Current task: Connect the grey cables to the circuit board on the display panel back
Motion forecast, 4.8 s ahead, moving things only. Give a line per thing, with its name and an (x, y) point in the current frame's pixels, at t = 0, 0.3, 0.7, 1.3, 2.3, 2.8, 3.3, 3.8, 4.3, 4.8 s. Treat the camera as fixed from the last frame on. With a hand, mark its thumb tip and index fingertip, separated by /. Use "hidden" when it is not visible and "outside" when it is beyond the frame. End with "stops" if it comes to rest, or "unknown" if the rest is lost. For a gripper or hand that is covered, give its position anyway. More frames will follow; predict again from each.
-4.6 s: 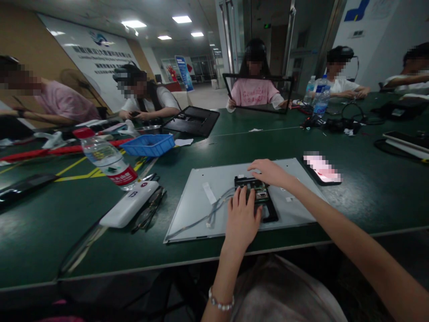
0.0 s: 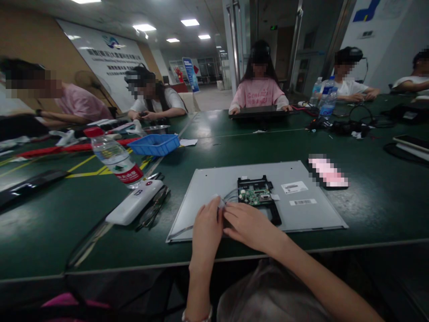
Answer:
long white tape strip: (221, 202) (222, 204) (223, 204) (222, 203) (219, 198) (214, 191) (210, 192) stops
small white tape piece: (243, 178) (243, 178) (243, 178) (243, 178) (243, 178) (243, 178) (243, 178) (243, 178) (243, 178) (251, 174)
small white tape piece: (275, 197) (275, 197) (275, 197) (275, 197) (274, 194) (288, 187) (286, 187) (289, 185) (293, 183) (293, 183)
grey cable bundle: (222, 204) (223, 205) (223, 203) (224, 203) (214, 212) stops
left hand: (219, 210)/(222, 199) (222, 207)/(220, 196) (224, 203)/(218, 194) (224, 203)/(218, 192) (224, 210)/(226, 212) (218, 203)/(222, 203) (247, 210)/(246, 193) (260, 215)/(256, 196) (260, 215)/(255, 196) (233, 204)/(223, 188)
right hand: (224, 233)/(222, 218) (221, 253)/(223, 218) (218, 257)/(225, 221) (228, 240)/(225, 222) (279, 198)/(276, 201) (300, 190)/(292, 187) (289, 202)/(285, 188) (268, 192)/(262, 183) (246, 179)/(247, 181) (251, 174)/(250, 176)

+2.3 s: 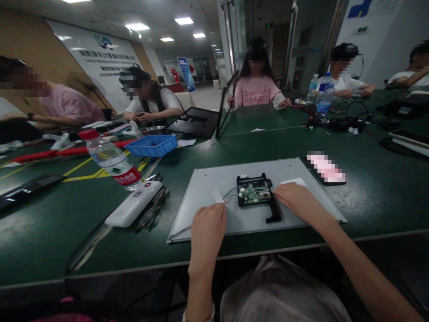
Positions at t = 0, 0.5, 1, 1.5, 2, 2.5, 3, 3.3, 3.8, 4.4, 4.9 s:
long white tape strip: (219, 197) (213, 189) stops
small white tape piece: (243, 176) (243, 176) (243, 176) (243, 176) (242, 177) (250, 172) (275, 166) (276, 169) (276, 172) (258, 172) (243, 177)
small white tape piece: (273, 191) (287, 184) (285, 184) (288, 182) (292, 180) stops
left hand: (224, 209)/(226, 211) (218, 202)/(222, 202) (247, 208)/(245, 191) (260, 213)/(256, 193) (260, 213)/(254, 194) (233, 202)/(223, 187) (218, 198)/(215, 191) (235, 196)/(231, 185) (258, 209)/(255, 193) (254, 206)/(254, 191) (254, 208)/(254, 191)
right hand: (278, 195)/(276, 198) (298, 187)/(290, 184) (288, 199)/(284, 185) (267, 190)/(261, 180) (245, 177)/(246, 179) (250, 173)/(249, 174) (277, 167)/(275, 167) (281, 170)/(277, 171) (276, 172)/(276, 172) (258, 171)/(255, 172) (248, 177)/(245, 179)

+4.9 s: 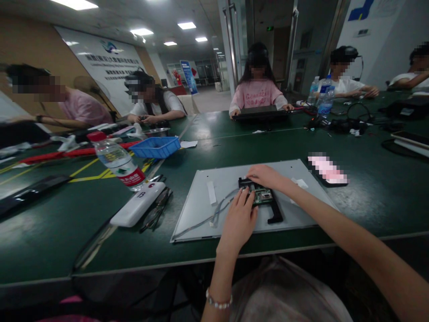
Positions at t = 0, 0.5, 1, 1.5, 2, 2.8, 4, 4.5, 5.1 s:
small white tape piece: (295, 180) (295, 180) (295, 180) (295, 180) (293, 180) (278, 193) stops
right hand: (249, 178)/(246, 180) (248, 179)/(246, 181) (247, 177)/(244, 179) (249, 177)/(246, 177) (295, 179)/(290, 174) (279, 193)/(280, 190) (279, 194)/(276, 194) stops

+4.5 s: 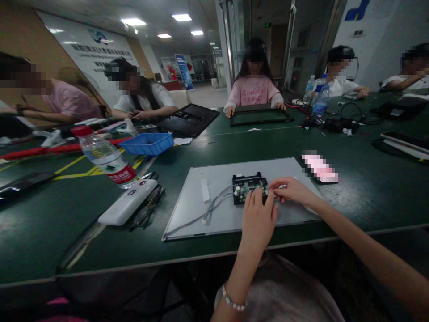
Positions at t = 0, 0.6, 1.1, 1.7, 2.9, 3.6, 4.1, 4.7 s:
long white tape strip: (205, 190) (205, 190) (205, 190) (205, 190) (207, 191) (218, 205) (219, 205) (219, 208)
grey cable bundle: (209, 209) (209, 209) (209, 209) (209, 209) (209, 209) (218, 200) (220, 199) (210, 209)
left hand: (274, 206)/(274, 190) (272, 205)/(271, 191) (273, 207)/(272, 196) (251, 196)/(251, 183) (202, 182)/(204, 181) (215, 206)/(220, 204) (216, 207)/(217, 198) (214, 203)/(215, 196)
right hand: (272, 192)/(269, 190) (272, 193)/(270, 192) (273, 195)/(269, 194) (273, 189)/(271, 189) (267, 191)/(259, 189) (223, 225)/(218, 220) (217, 249)/(218, 221) (220, 251)/(221, 225)

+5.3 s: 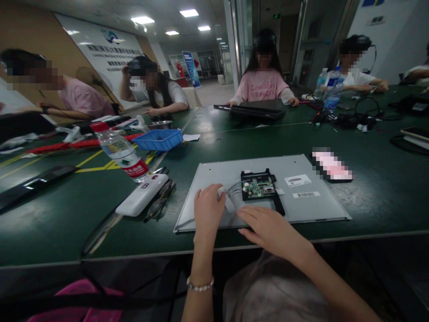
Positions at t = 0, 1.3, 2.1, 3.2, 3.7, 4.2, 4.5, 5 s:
long white tape strip: (227, 201) (210, 174) (215, 181) stops
small white tape piece: (247, 172) (247, 172) (249, 170) (279, 158) stops
small white tape piece: (280, 191) (302, 172) (305, 176) stops
left hand: (222, 192)/(224, 186) (207, 181)/(210, 178) (254, 201)/(258, 189) (253, 203)/(257, 190) (246, 200)/(243, 183) (248, 202)/(240, 187) (248, 203)/(241, 188) (244, 206)/(241, 190)
right hand: (242, 231)/(237, 219) (306, 175)/(300, 175) (255, 174)/(250, 170) (284, 155)/(281, 153) (290, 192)/(288, 179) (290, 193)/(287, 180) (291, 195)/(288, 181) (292, 197)/(289, 183)

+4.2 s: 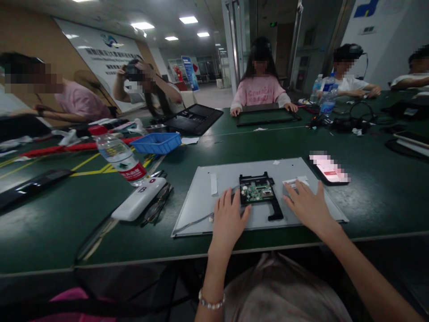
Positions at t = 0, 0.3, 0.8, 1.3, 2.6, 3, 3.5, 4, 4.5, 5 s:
small white tape piece: (276, 162) (276, 162) (276, 162) (276, 162) (251, 168) (243, 176) stops
small white tape piece: (303, 178) (303, 178) (303, 178) (303, 178) (303, 178) (303, 178) (303, 178) (301, 177) (297, 178) (275, 191)
left hand: (247, 206)/(239, 191) (247, 207)/(240, 191) (243, 210)/(239, 194) (248, 206)/(245, 185) (246, 207)/(245, 188) (245, 206)/(245, 189) (245, 207)/(245, 188) (252, 206)/(255, 189) (276, 210)/(277, 194) (276, 209)/(273, 191)
right hand: (288, 196)/(285, 184) (289, 198)/(286, 184) (291, 200)/(288, 187) (281, 203)/(271, 191) (251, 169)/(250, 170) (246, 177)/(245, 179) (249, 174)/(246, 174) (303, 178)/(297, 173) (300, 180)/(295, 178) (277, 191)/(274, 190)

